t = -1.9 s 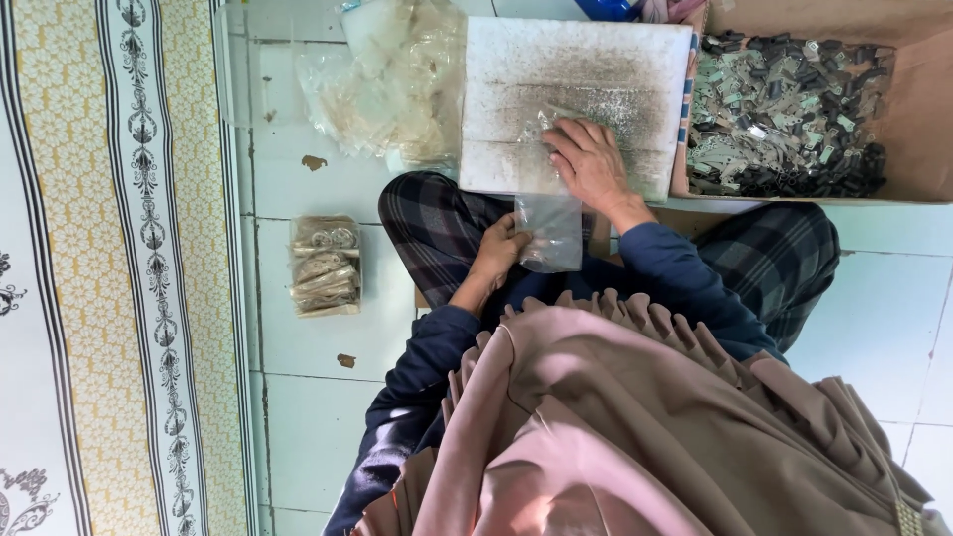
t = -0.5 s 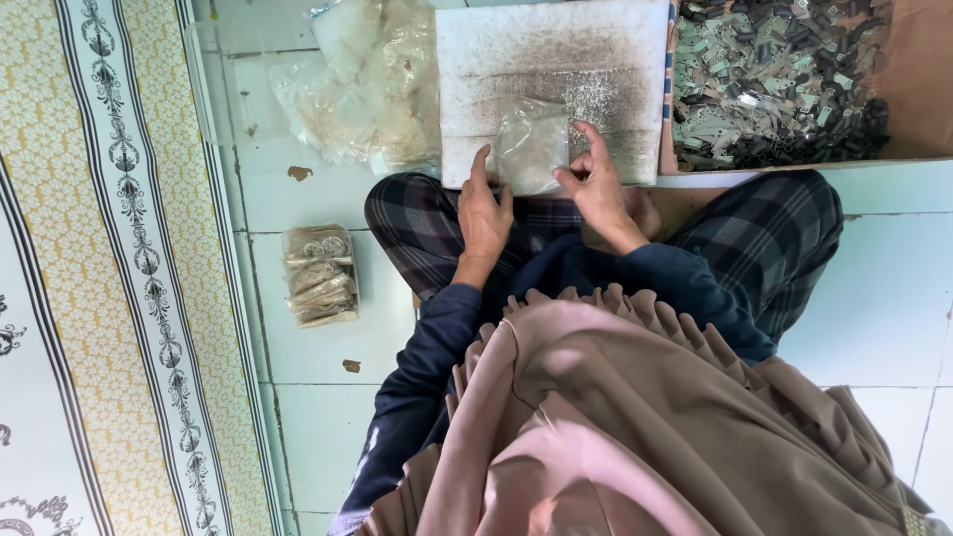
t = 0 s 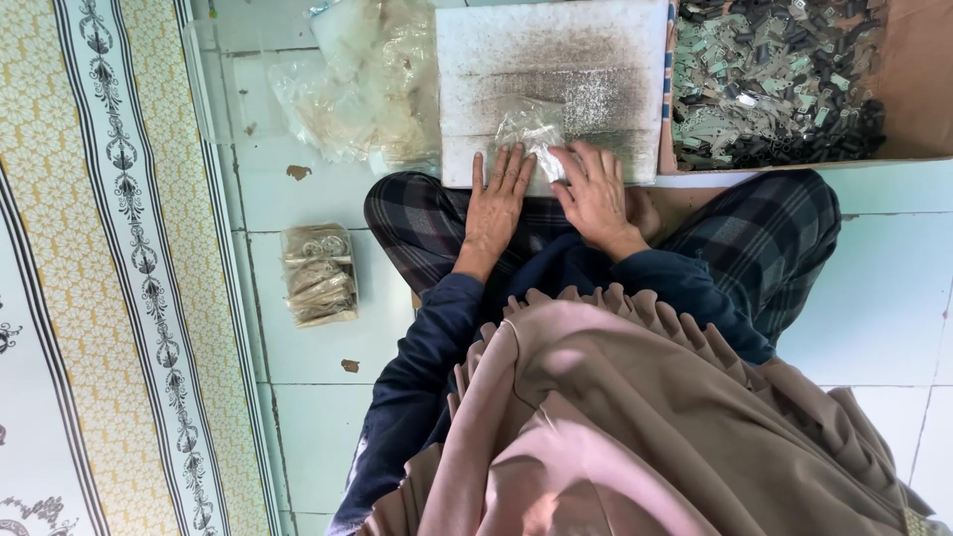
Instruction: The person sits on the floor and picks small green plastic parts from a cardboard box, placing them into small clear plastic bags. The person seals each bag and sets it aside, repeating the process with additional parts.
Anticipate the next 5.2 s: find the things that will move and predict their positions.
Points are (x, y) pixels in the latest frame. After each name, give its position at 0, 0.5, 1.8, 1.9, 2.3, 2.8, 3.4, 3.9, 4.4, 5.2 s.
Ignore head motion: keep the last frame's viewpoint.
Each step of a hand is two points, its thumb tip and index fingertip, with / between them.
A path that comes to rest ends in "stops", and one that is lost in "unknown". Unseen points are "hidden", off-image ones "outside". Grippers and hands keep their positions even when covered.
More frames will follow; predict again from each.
small clear plastic bag: (532, 143) (532, 141) (535, 140) (534, 139) (536, 144) (532, 139) (531, 129) (527, 117) stops
left hand: (514, 188)/(533, 154) (517, 190)/(526, 170) (530, 171)/(536, 163) (528, 173)/(536, 163) (522, 166)/(523, 159) (509, 154)/(518, 148) (523, 145)/(512, 143) (518, 132)/(495, 128) stops
right hand: (553, 184)/(552, 148) (554, 191)/(547, 169) (562, 157)/(558, 151) (559, 158)/(553, 153) (555, 162)/(555, 156) (558, 148)/(555, 143) (558, 139)/(563, 134) (560, 119)/(571, 116) outside outside

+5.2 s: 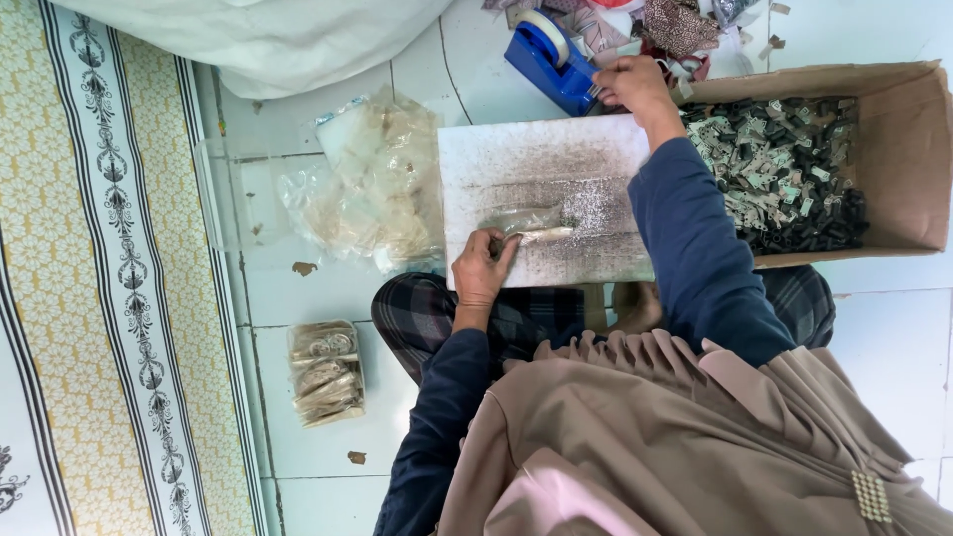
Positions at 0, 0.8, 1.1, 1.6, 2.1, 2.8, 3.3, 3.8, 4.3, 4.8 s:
small clear plastic bag: (530, 225) (530, 226) (531, 225) (526, 225) (532, 221) (488, 285) (377, 367) (341, 380) (327, 346) (329, 334)
left hand: (517, 238)/(500, 240) (517, 240)/(499, 241) (518, 240)/(500, 241) (523, 242)/(501, 243) (522, 245)/(501, 245) (458, 288)/(473, 272) (355, 374)/(359, 361) (320, 399)/(310, 394) (313, 363)/(285, 353) (323, 346)/(296, 342)
right hand: (592, 78)/(593, 78) (605, 96)/(614, 98) (617, 88)/(614, 82) (551, 231)/(549, 224) (551, 227)/(569, 197) (476, 308)/(480, 301) (379, 393)/(367, 392) (348, 397)/(336, 402) (334, 343)/(317, 349) (338, 332)/(324, 332)

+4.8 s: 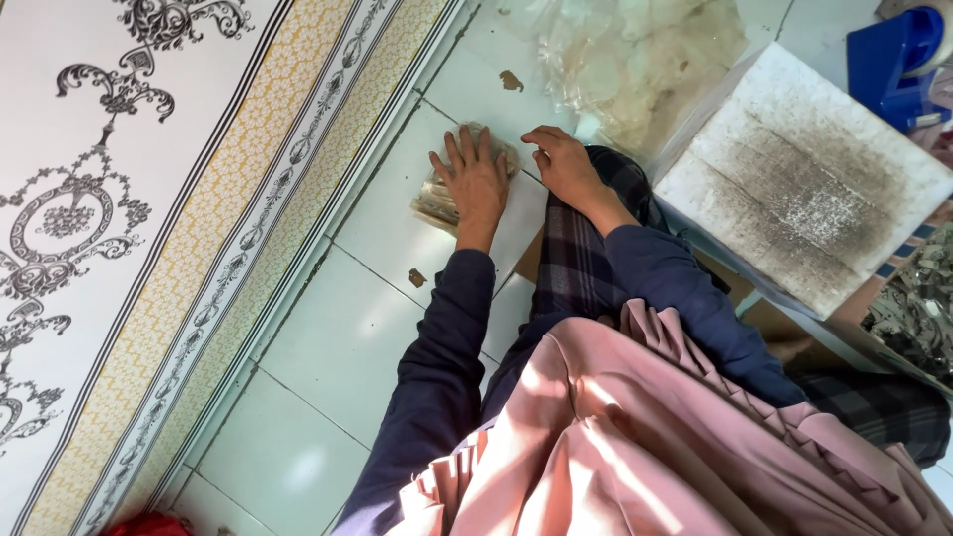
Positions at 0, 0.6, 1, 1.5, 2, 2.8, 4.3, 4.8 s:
small clear plastic bag: (494, 152) (474, 154) (474, 154) (474, 154) (474, 154) (474, 154) hidden hidden
brown patterned cloth: outside outside outside outside outside outside outside (904, 111)
left hand: (501, 153)/(483, 130) (808, 168)/(805, 132) (886, 245)/(897, 211) (930, 235)/(931, 208) (944, 227)/(938, 229) outside outside (912, 250)/outside
right hand: (534, 148)/(521, 138) (843, 182)/(858, 161) outside outside outside outside outside outside

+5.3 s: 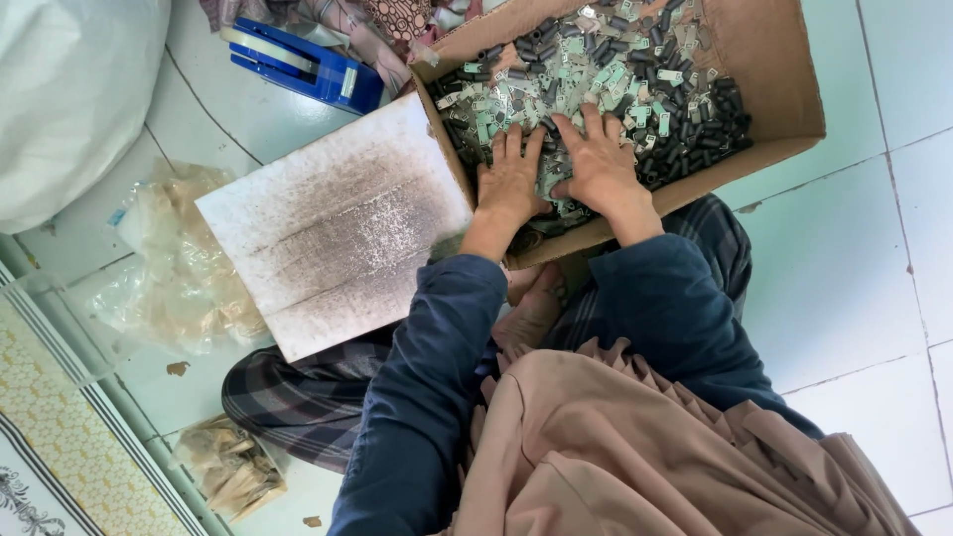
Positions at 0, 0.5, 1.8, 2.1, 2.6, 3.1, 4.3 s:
flat greenish metal plate: hidden hidden hidden hidden hidden (538, 141) (513, 142)
flat greenish metal plate: hidden hidden hidden hidden hidden (571, 144) (531, 146)
left hand: (546, 210)/(541, 130) (529, 169)/(525, 126) (532, 149)/(529, 133) (535, 158)/(529, 126) (539, 168)/(537, 147) (543, 157)/(544, 143) (533, 151)/(527, 151)
right hand: (554, 193)/(558, 118) (553, 153)/(563, 106) (612, 114)/(598, 97) (614, 117)/(603, 103) (572, 161)/(577, 146) (576, 144)/(570, 149) (535, 161)/(533, 144)

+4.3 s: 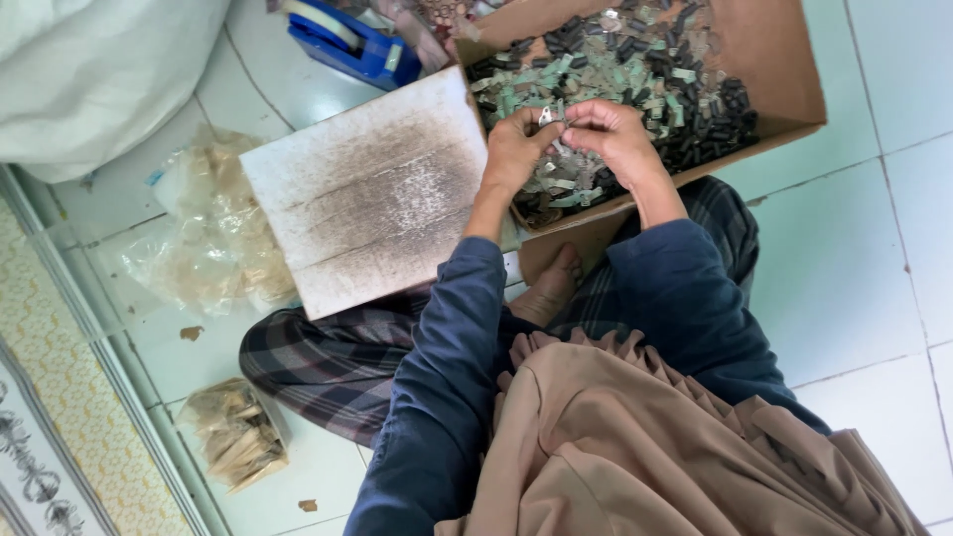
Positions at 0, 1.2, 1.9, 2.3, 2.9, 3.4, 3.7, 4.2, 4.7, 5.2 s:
flat greenish metal plate: (545, 116) (350, 171) stops
flat greenish metal plate: (563, 118) (364, 163) stops
flat greenish metal plate: hidden hidden hidden (510, 121) (369, 145) (377, 159) stops
flat greenish metal plate: hidden hidden hidden (532, 130) (387, 148) (392, 156) stops
left hand: (562, 126)/(556, 126) (526, 131)/(539, 113) (554, 159)/(562, 131) (514, 136)/(506, 106) (373, 154)/(362, 129) (508, 114)/(522, 92) (569, 157)/(569, 145) (569, 161)/(560, 148) (573, 156)/(566, 140) (582, 143)/(583, 131)
right hand: (564, 134)/(563, 118) (547, 114)/(544, 104) (578, 154)/(580, 147) (540, 140)/(542, 129) (398, 162)/(386, 135) (545, 100)/(537, 93) (591, 139)/(579, 120) (584, 151)/(585, 136) (587, 157)/(587, 144) (590, 146)/(595, 140)

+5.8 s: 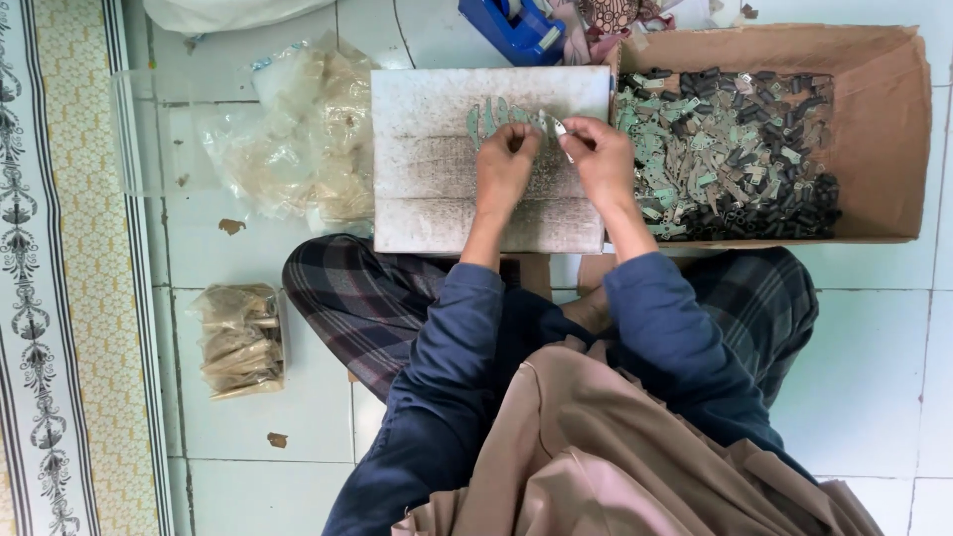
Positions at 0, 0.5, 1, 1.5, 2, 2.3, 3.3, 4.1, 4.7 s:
flat greenish metal plate: hidden hidden hidden hidden hidden (637, 174) (524, 158) (528, 154) (510, 166)
flat greenish metal plate: hidden hidden hidden hidden (679, 181) (695, 170) (591, 161) (575, 138) hidden
left hand: (538, 131)/(538, 136) (532, 155)/(527, 152) (670, 168)/(681, 164) (648, 187)/(654, 182) (658, 196)/(654, 194) (658, 179)/(657, 175) (524, 171)/(521, 156) (528, 160)/(528, 135) (663, 180)/(655, 146)
right hand: (560, 139)/(562, 123) (546, 142)/(555, 117) (701, 161)/(694, 155) (670, 208)/(675, 185) (689, 174)/(687, 176) (692, 173)/(689, 170) (598, 159)/(597, 150) (566, 142)/(573, 127) (686, 171)/(694, 148)

